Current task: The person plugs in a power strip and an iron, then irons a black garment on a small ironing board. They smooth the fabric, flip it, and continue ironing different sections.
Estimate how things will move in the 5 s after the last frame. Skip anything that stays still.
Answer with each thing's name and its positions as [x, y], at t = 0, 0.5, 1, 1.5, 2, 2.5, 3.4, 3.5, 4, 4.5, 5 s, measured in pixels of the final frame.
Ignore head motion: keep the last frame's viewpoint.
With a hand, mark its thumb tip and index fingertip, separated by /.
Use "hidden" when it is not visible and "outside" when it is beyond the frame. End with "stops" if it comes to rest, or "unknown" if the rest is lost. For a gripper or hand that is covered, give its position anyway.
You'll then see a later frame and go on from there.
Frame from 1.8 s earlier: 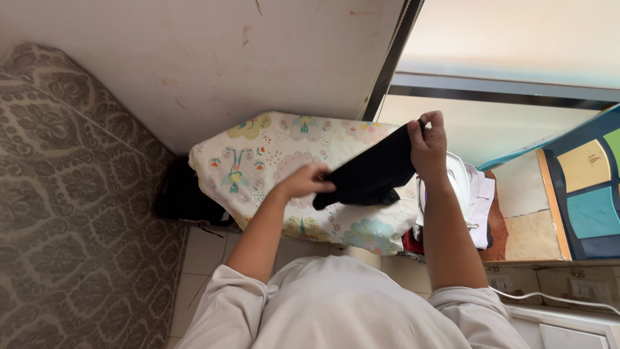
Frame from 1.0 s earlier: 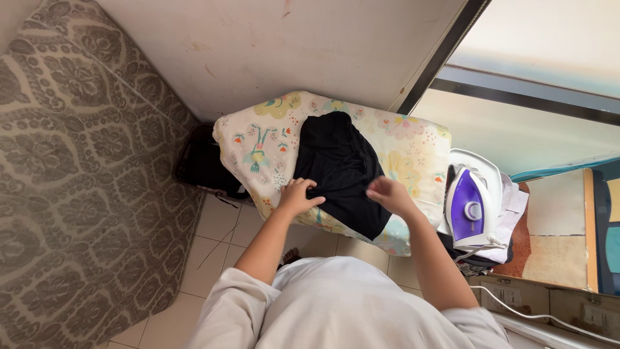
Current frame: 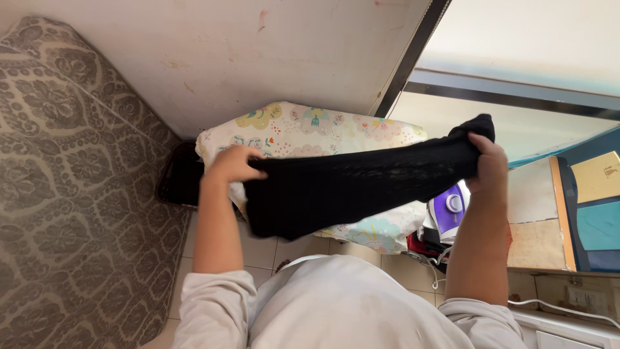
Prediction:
black garment: [349, 185] [327, 115] [293, 159] [296, 180] [292, 190] [298, 180] [296, 157] [298, 159] [298, 153] [293, 151] [285, 159]
purple and white iron: [449, 207] [449, 207] [449, 207] [449, 207] [449, 207] [449, 207] [449, 207] [449, 207] [449, 207] [449, 207] [436, 181]
left hand: [265, 178]/[263, 158] [213, 132]/[215, 123] [232, 174]/[213, 172] [220, 195]/[198, 187] [270, 151]/[273, 130] [249, 121]/[245, 115] [298, 204]/[298, 196] [296, 202]/[298, 198] [332, 197]/[329, 192] [360, 211]/[360, 205] [361, 211]/[365, 198]
right hand: [469, 134]/[462, 133] [442, 150]/[442, 141] [390, 181]/[402, 179] [394, 218]/[396, 213] [385, 190]/[398, 180] [395, 163]/[401, 160] [362, 194]/[376, 199] [365, 195]/[376, 201] [383, 161]/[395, 170] [386, 139]/[395, 140] [427, 177]/[447, 168]

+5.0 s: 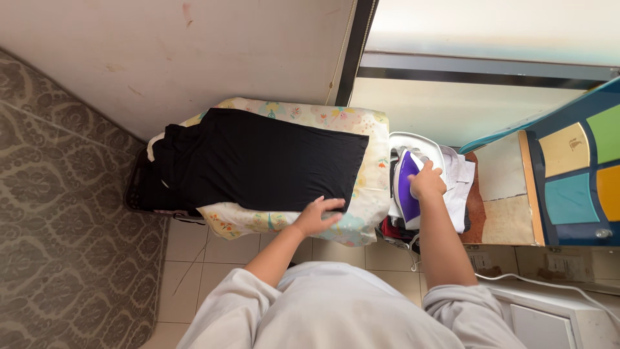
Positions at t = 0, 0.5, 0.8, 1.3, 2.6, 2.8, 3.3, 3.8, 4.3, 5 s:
purple and white iron: [411, 187] [306, 202] [274, 188] [285, 211] [259, 239] [219, 236] [143, 273] [160, 216] [120, 250] [237, 244]
left hand: [339, 218]/[343, 204] [273, 206]/[266, 193] [270, 222]/[260, 198] [271, 227]/[261, 202] [256, 212]/[248, 196] [247, 214]/[243, 204] [213, 226]/[207, 214] [204, 222]/[205, 222] [216, 220]/[211, 215] [256, 209]/[251, 195]
right hand: [410, 176]/[430, 164] [319, 191]/[329, 179] [301, 183]/[313, 174] [315, 214]/[319, 199] [315, 196]/[315, 175] [284, 191]/[282, 175] [258, 197]/[254, 177] [274, 135]/[282, 114] [243, 189]/[241, 174] [309, 206]/[309, 187]

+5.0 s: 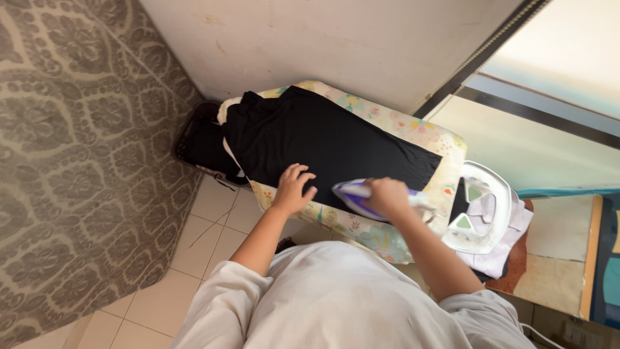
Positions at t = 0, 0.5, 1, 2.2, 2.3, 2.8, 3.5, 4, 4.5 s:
purple and white iron: [372, 200] [400, 176] [393, 160] [390, 186] [377, 199] [390, 209] [389, 211] [430, 168] [411, 152]
left hand: [312, 191]/[310, 177] [323, 206]/[322, 180] [326, 201]/[322, 180] [322, 200]/[323, 184] [323, 199]/[324, 184] [315, 192]/[322, 182] [318, 193]/[322, 181] [321, 199]/[322, 183] [314, 201]/[313, 186]
right hand: [366, 200]/[369, 183] [395, 178]/[399, 158] [387, 160]/[391, 144] [385, 189]/[386, 169] [371, 200]/[370, 184] [382, 210]/[384, 196] [380, 214]/[381, 199] [421, 167]/[430, 150] [401, 150]/[411, 131]

